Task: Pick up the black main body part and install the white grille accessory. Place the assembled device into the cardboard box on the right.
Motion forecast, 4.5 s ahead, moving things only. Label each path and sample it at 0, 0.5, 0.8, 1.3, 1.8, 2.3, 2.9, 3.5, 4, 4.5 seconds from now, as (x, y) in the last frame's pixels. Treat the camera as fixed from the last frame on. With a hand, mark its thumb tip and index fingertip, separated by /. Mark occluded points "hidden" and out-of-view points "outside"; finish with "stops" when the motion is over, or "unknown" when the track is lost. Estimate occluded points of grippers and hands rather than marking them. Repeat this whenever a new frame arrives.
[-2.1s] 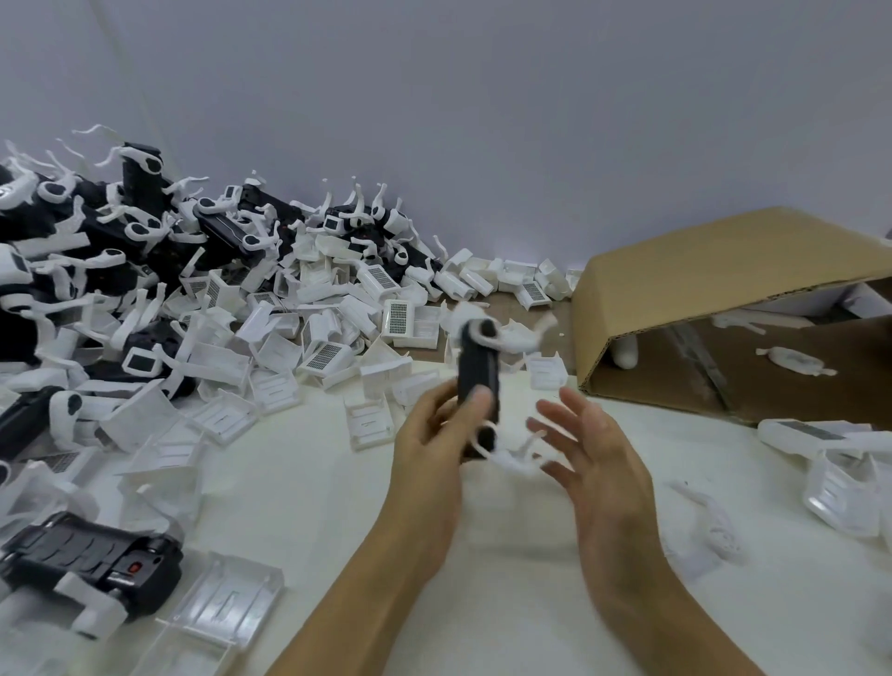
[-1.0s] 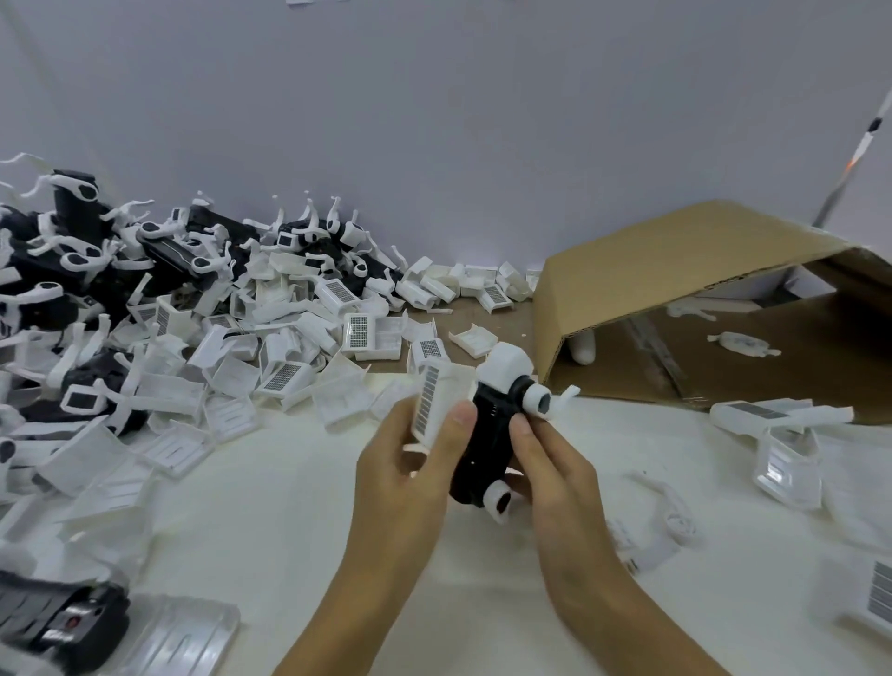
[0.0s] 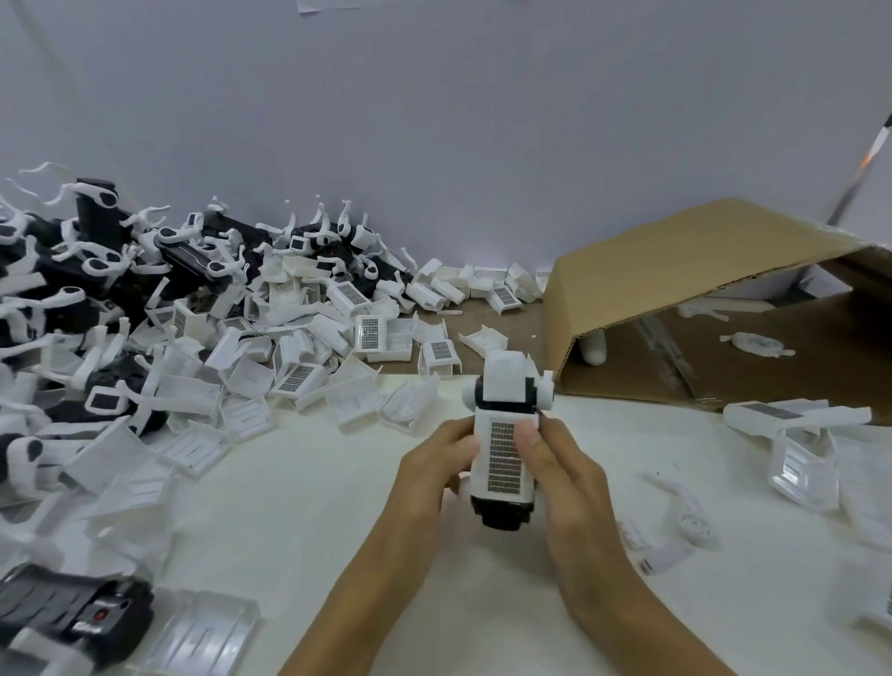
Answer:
black toy body with white legs: (505, 446) (500, 446) (513, 433) (496, 429) (498, 447) (495, 438) (623, 417) (866, 187) hidden hidden
white grille cover: (503, 456) (503, 453) (532, 434) (510, 429) (500, 448) (494, 433) (614, 393) hidden hidden hidden
left hand: (495, 443)/(512, 428) (472, 412)/(512, 415) (490, 438)/(509, 401) (478, 429)/(500, 403) (504, 437)/(509, 409) (488, 428)/(497, 410) (459, 412)/(491, 447) (461, 423)/(476, 459) (419, 431)/(433, 439) (179, 337)/(184, 324)
right hand: (523, 424)/(491, 417) (515, 431)/(492, 415) (566, 406)/(532, 405) (495, 442)/(500, 401) (518, 432)/(479, 451) (509, 415)/(482, 419) (639, 409)/(634, 431) (578, 408)/(568, 418) (476, 435)/(468, 453) (466, 434)/(465, 452)

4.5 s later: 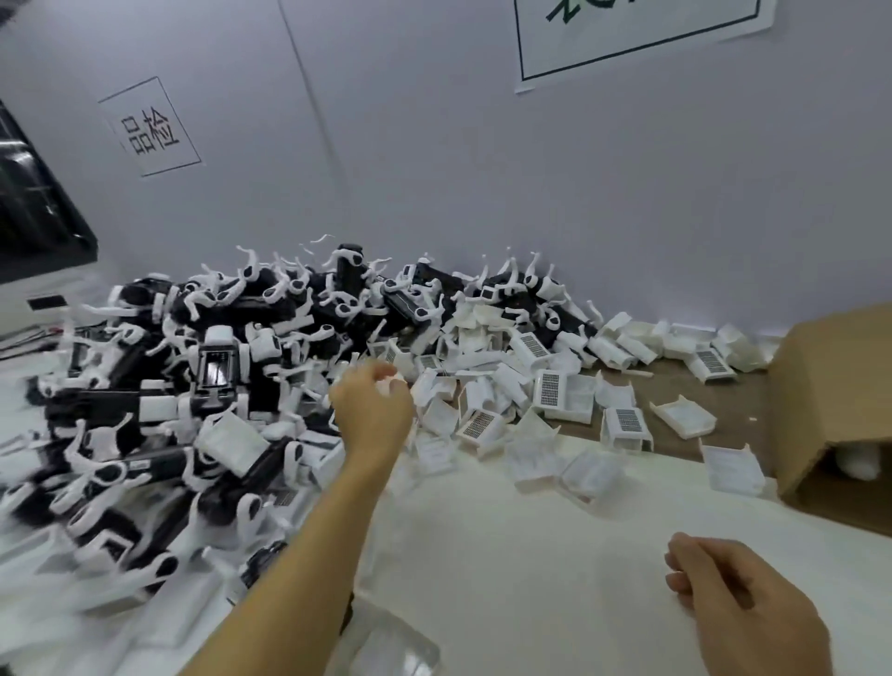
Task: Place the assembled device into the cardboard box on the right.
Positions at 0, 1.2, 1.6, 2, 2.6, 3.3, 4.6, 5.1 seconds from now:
black toy body with white legs: (379, 379) (702, 482) (616, 487) (626, 482) (655, 532) (599, 474) (614, 485) (608, 480)
left hand: (396, 381)/(400, 369) (570, 472)/(558, 497) (621, 489)/(579, 442) (670, 524)/(641, 470) (656, 566)/(639, 502) (579, 471)/(630, 475) (592, 480)/(651, 482) (596, 478)/(645, 488)
right hand: (663, 538)/(662, 561) (755, 505)/(762, 485) (613, 560)/(658, 483) (605, 562)/(635, 491) (616, 552)/(669, 492) (602, 575)/(621, 505) (597, 570)/(617, 544) (608, 558)/(628, 523)

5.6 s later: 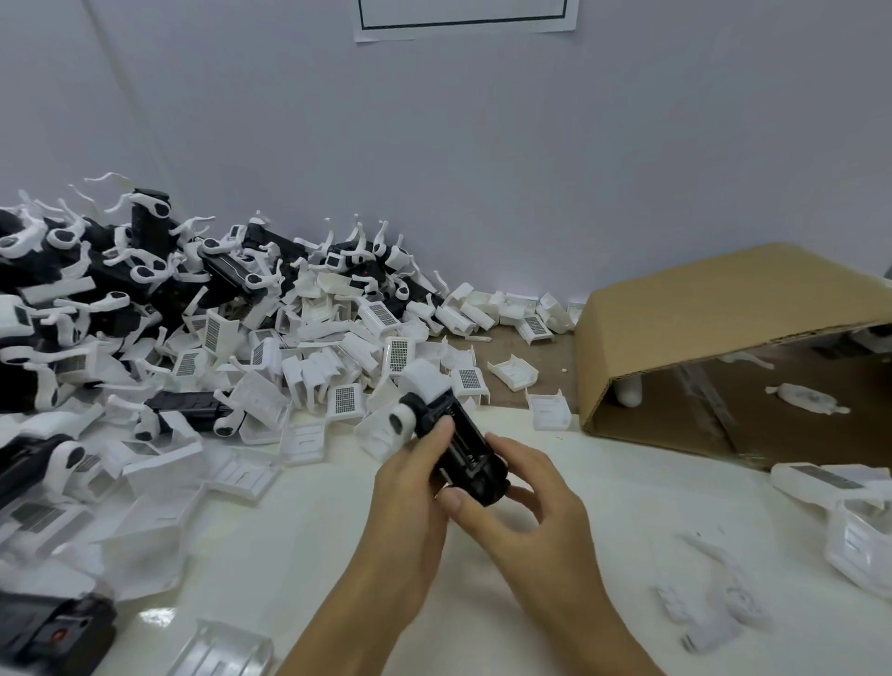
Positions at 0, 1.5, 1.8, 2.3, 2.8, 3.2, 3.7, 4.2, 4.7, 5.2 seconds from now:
black toy body with white legs: (454, 442) (508, 446) (516, 437) (514, 443) (510, 432) (470, 435) (498, 435) (483, 441) (494, 446) (498, 455)
white grille cover: hidden (478, 465) (484, 445) (457, 431) (480, 460) (464, 480) (445, 437) (460, 441) (487, 460) (498, 454)
left hand: (458, 425)/(484, 431) (446, 438)/(477, 436) (505, 477)/(500, 415) (469, 456)/(463, 382) (519, 458)/(518, 412) (475, 467)/(454, 439) (482, 440)/(413, 395) (486, 438)/(467, 411) (511, 454)/(512, 428) (491, 447)/(503, 428)
right hand: (438, 502)/(470, 438) (515, 447)/(489, 444) (514, 441)/(494, 438) (528, 439)/(501, 436) (507, 448)/(488, 424) (466, 469)/(469, 419) (492, 454)/(488, 423) (491, 455)/(481, 422) (485, 447)/(467, 460) (515, 441)/(479, 432)

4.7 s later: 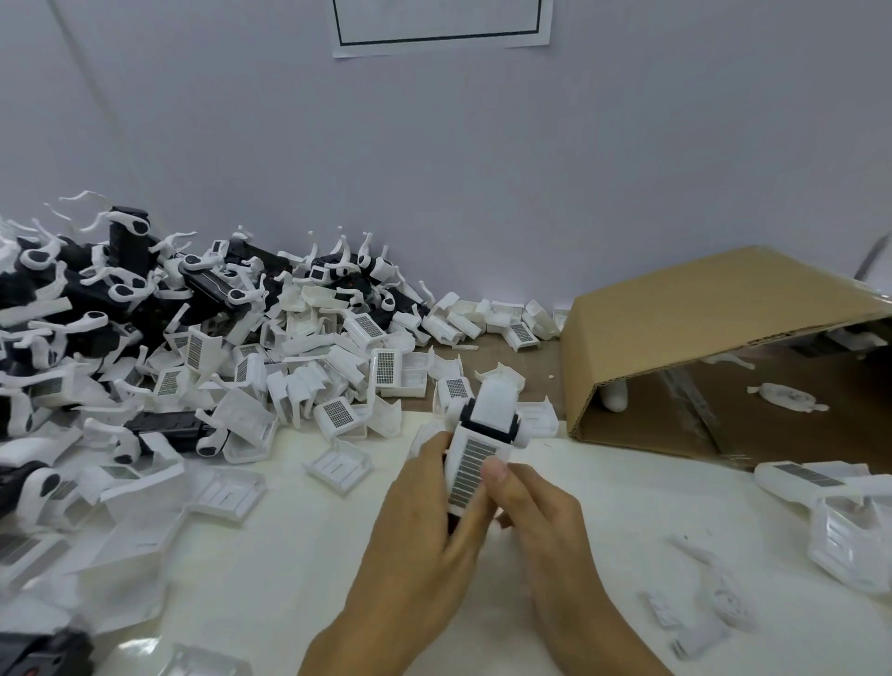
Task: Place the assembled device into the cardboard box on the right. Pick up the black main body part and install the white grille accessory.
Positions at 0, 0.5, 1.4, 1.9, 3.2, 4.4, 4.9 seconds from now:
black toy body with white legs: (479, 457) (484, 466) outside outside hidden hidden hidden
white grille cover: (472, 473) (484, 465) outside hidden hidden hidden hidden
black toy body with white legs: (210, 289) (210, 289) hidden hidden (220, 294) (501, 508) (504, 524)
left hand: (495, 466)/(497, 439) (476, 459)/(488, 438) (441, 435)/(466, 463) (425, 433)/(452, 456) (241, 305)/(240, 297) (499, 460)/(511, 467) (514, 484)/(527, 486)
right hand: (469, 460)/(453, 472) (500, 451)/(464, 443) outside (511, 453)/(503, 472) (453, 458)/(482, 515) (464, 597)/(531, 468) (477, 596)/(512, 522)

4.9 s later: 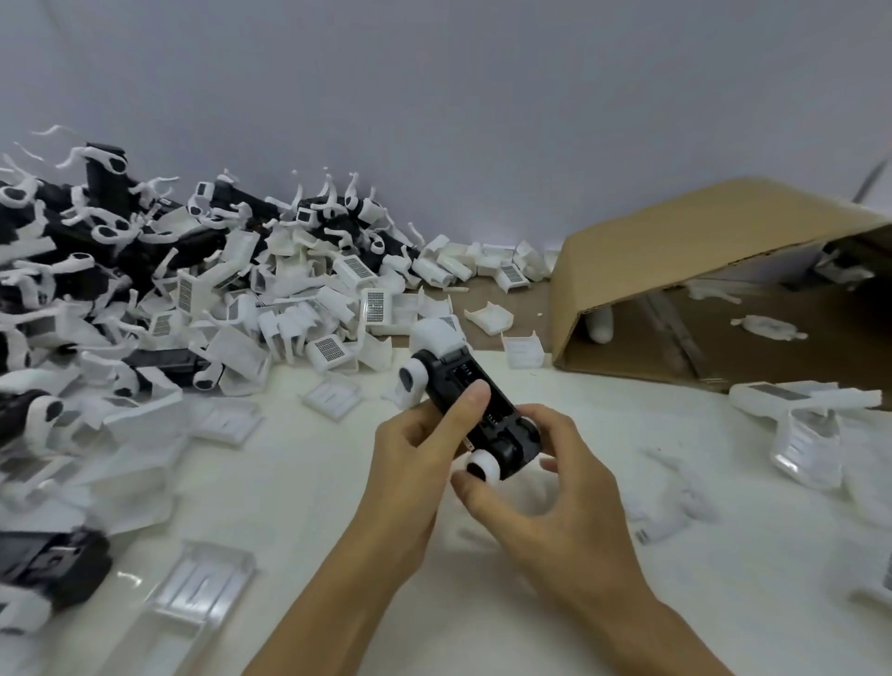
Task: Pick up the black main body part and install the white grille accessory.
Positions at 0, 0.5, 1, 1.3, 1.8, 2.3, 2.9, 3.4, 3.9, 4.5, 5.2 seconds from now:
black toy body with white legs: (472, 403) (509, 438) (523, 437) (473, 396) (466, 404) (457, 399) (458, 401) (465, 411) (527, 423) (536, 407) (518, 407)
white grille cover: (332, 397) (332, 397) (332, 397) (332, 397) (332, 397) (332, 397) (332, 397) (332, 397) (341, 396) (479, 389) (494, 396)
left hand: (491, 390)/(506, 396) (470, 452)/(493, 380) (524, 479)/(494, 400) (458, 378)/(458, 364) (442, 387)/(480, 377) (430, 381)/(466, 376) (435, 386)/(466, 377) (493, 398)/(441, 410) (394, 429)/(376, 407) (465, 401)/(465, 374) (508, 414)/(503, 384)
right hand: (455, 485)/(490, 425) (464, 494)/(515, 378) (518, 443)/(536, 396) (558, 416)/(551, 378) (462, 492)/(469, 464) (457, 485)/(460, 460) (460, 485)/(464, 463) (557, 415)/(513, 394) (546, 404)/(506, 417) (554, 405)/(526, 387) (541, 410)/(505, 394)

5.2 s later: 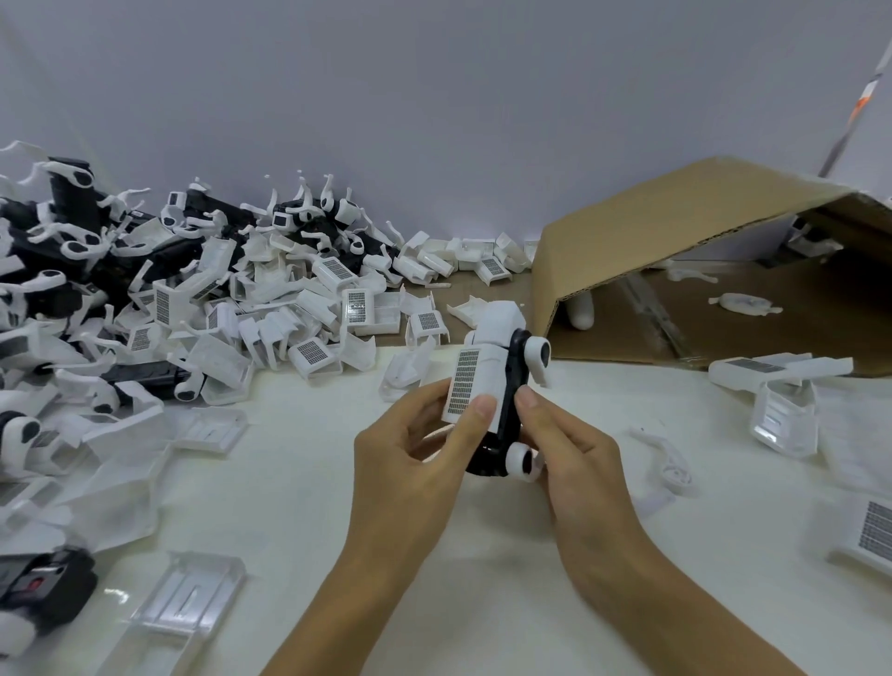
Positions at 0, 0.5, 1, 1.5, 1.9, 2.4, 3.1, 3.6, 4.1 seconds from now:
white grille cover: (474, 386) (462, 408) (447, 392) (432, 376) (472, 391) (487, 404) (500, 417) stops
left hand: (486, 403)/(481, 373) (458, 416)/(504, 356) (478, 406)/(423, 355) (454, 401)/(424, 355) (507, 419)/(489, 352) (503, 424)/(445, 353) (489, 411)/(471, 352) (487, 412)/(466, 348) (501, 408)/(456, 356)
right hand: (520, 397)/(485, 384) (512, 399)/(497, 377) (507, 403)/(493, 383) (509, 395)/(488, 386) (494, 402)/(478, 376) (508, 400)/(490, 380) (524, 398)/(496, 387) (516, 404)/(492, 376) (525, 400)/(487, 389)

